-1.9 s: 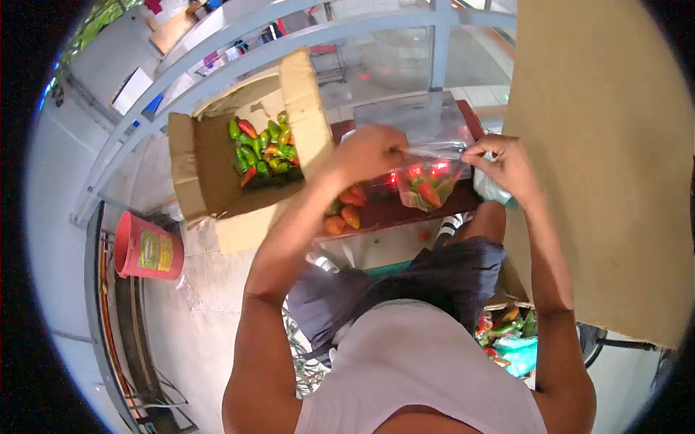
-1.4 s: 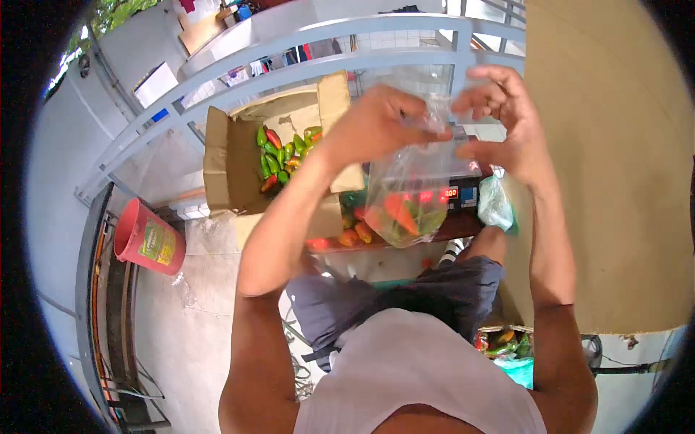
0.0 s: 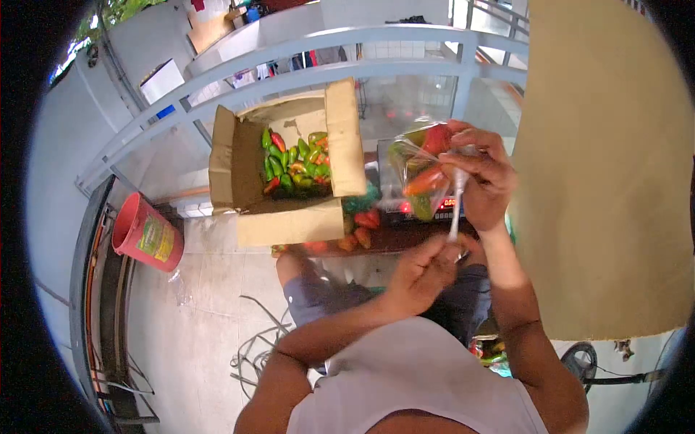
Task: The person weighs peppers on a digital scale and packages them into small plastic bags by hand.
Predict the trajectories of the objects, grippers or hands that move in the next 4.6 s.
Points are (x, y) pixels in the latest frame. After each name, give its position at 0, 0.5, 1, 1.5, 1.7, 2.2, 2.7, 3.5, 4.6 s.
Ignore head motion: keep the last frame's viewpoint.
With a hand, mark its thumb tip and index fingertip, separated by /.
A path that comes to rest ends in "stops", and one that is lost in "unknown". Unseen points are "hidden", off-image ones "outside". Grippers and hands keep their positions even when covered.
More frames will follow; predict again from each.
clear plastic bag of peppers: (424, 171) (396, 189) (417, 260) (412, 237) (402, 227) (388, 212) (409, 236) (505, 322) hidden
left hand: (453, 256)/(467, 249) (408, 238)/(412, 240) (377, 231)/(384, 224) (387, 224)/(399, 214) (390, 220)/(397, 226) (415, 227)/(406, 203) (417, 246)/(410, 222) (476, 303)/(486, 290) (431, 266)/(434, 256)
right hand: (448, 174)/(446, 163) (428, 193)/(423, 192) (413, 225)/(414, 226) (410, 221)/(404, 206) (415, 229)/(406, 216) (419, 217)/(414, 211) (422, 243)/(421, 240) (517, 321)/(507, 306) (490, 228)/(494, 221)

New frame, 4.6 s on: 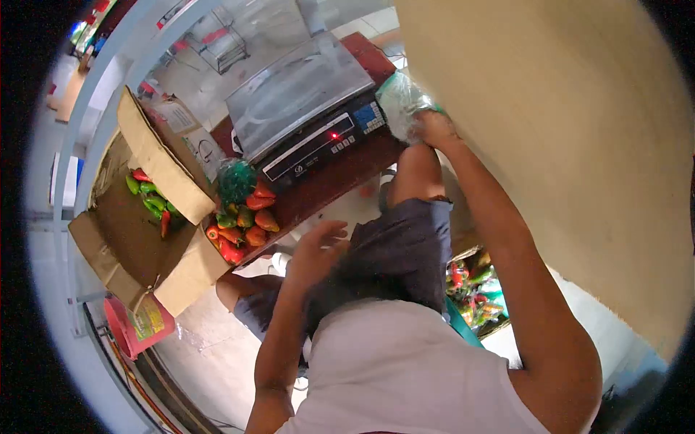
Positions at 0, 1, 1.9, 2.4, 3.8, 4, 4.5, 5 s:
small clear plastic bag: hidden hidden (413, 135) (273, 248) (258, 299) (268, 289) (259, 277) (297, 253)
left hand: (346, 243)/(344, 224) (402, 144)/(401, 126) (390, 132)/(386, 120) (252, 261)/(253, 261) (249, 320)/(246, 306) (263, 316)/(261, 312) (276, 295)/(267, 297) (300, 270)/(293, 261)
right hand: (414, 129)/(416, 118) (413, 125)/(413, 119) (454, 140)/(453, 145) (314, 259)/(293, 223) (259, 282)/(259, 269) (261, 274)/(259, 258) (277, 278)/(280, 273) (315, 229)/(311, 199)

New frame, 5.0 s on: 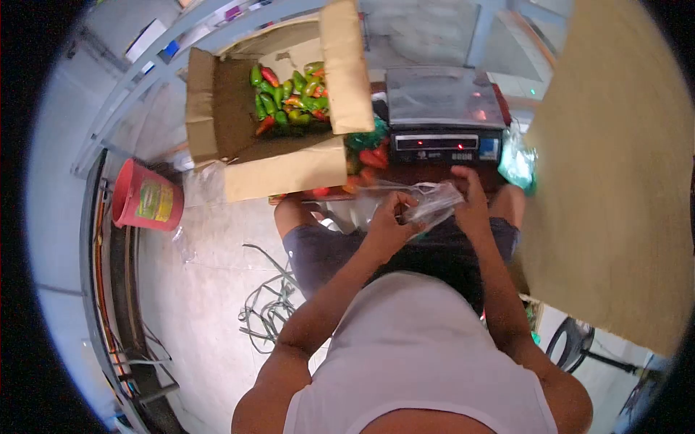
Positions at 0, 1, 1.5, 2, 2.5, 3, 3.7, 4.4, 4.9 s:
small clear plastic bag: (421, 203) (482, 171) (484, 172) (483, 174) (482, 170) (487, 168) (483, 168) (476, 178) (455, 195)
handful of green and orange peppers: hidden hidden hidden (268, 72) (440, 80) (445, 93) (434, 91) stops
left hand: (416, 216)/(415, 206) (331, 94)/(314, 78) (326, 94)/(310, 82) (285, 69)/(273, 68) (449, 90)/(443, 67) (454, 108)/(448, 83) (339, 35)/(340, 30) (303, 131)/(297, 120) (407, 101)/(410, 77)
right hand: (445, 193)/(456, 170) (501, 199)/(510, 185) (501, 195)/(507, 187) (501, 196)/(507, 187) (503, 196)/(509, 187) (505, 195)/(510, 188) (503, 192)/(506, 185) (500, 198)/(499, 192) (470, 209)/(471, 192)

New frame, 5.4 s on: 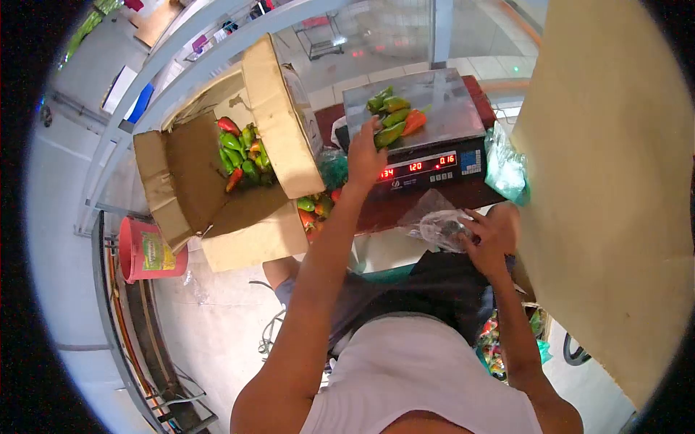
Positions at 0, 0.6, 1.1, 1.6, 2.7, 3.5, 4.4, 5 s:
small clear plastic bag: (437, 221) (436, 223) (433, 207) (422, 210) (420, 194) (436, 183) (440, 201) (435, 240)
handful of green and orange peppers: (395, 110) (395, 110) (395, 110) (398, 107) (386, 104) (400, 105) (438, 212) (422, 266)
long green pepper: (389, 135) (395, 135) (427, 149) hidden hidden hidden hidden hidden
left hand: (384, 148)/(376, 119) (395, 150)/(381, 115) (429, 172)/(420, 143) (418, 123)/(409, 103) (411, 210)/(406, 198) (397, 112)/(389, 104) (428, 186)/(427, 174) (490, 186)/(483, 139)
right hand: (463, 239)/(461, 221) (459, 238)/(460, 216) (453, 220)/(457, 189) (450, 217)/(442, 193) (431, 208)/(415, 163) (454, 197)/(450, 151) (457, 188)/(457, 152) (473, 201)/(496, 118)

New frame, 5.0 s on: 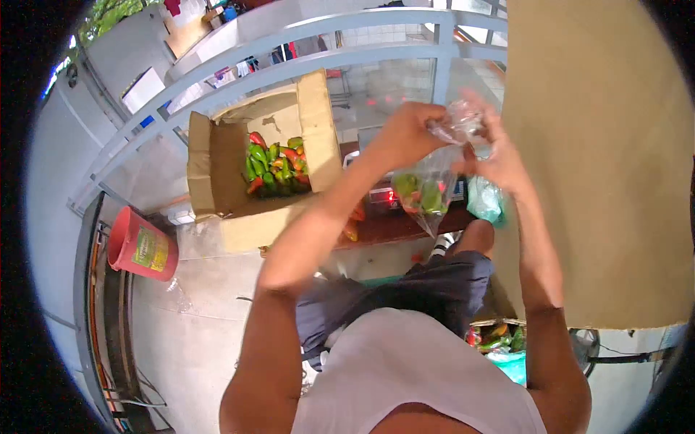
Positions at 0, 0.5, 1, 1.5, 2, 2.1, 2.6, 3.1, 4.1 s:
small clear plastic bag: (428, 184) (401, 304) (464, 186) (404, 203) (433, 250) (397, 194) (400, 201) (414, 204) (427, 235)
handful of green and orange peppers: (421, 193) (400, 316) (461, 185) (403, 203) (431, 255) (391, 193) (397, 196) hidden hidden
left hand: (456, 146)/(452, 128) (402, 151)/(383, 147) (446, 264)/(457, 244) (428, 275)/(432, 264) (379, 216)/(386, 202) (414, 240)/(421, 237) (397, 211)/(399, 220) (417, 219)/(411, 205) (424, 241)/(419, 217)
right hand: (449, 158)/(457, 113) (397, 302)/(396, 310) (469, 211)/(473, 200) (449, 209)/(450, 214) (430, 209)/(431, 207) (430, 205)/(432, 201) (416, 219)/(408, 205) (424, 207)/(419, 203) (434, 243)/(434, 236)

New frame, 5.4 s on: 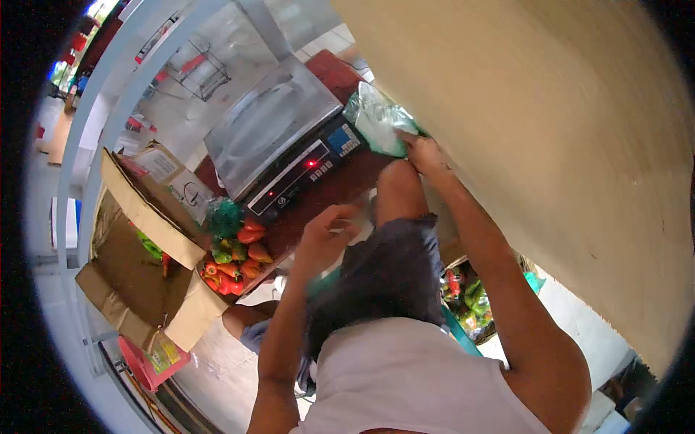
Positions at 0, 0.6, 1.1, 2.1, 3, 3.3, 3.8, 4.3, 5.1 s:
small clear plastic bag: hidden hidden hidden (391, 256) (245, 337) (253, 341) (257, 348) (278, 347) (271, 322)
left hand: (357, 231)/(355, 214) (386, 155)/(390, 140) (390, 146)/(382, 128) (323, 233)/(305, 186) (205, 349)/(209, 346) (219, 357)/(223, 353) (225, 363)/(227, 354) (251, 367)/(250, 361) (271, 323)/(269, 327)
right hand: (407, 146)/(402, 135) (397, 135)/(407, 131) (414, 147)/(414, 146) (417, 253)/(419, 258) (258, 311)/(254, 304) (271, 313)/(265, 306) (262, 323)/(260, 317) (280, 320)/(280, 310) (289, 309)/(289, 308)

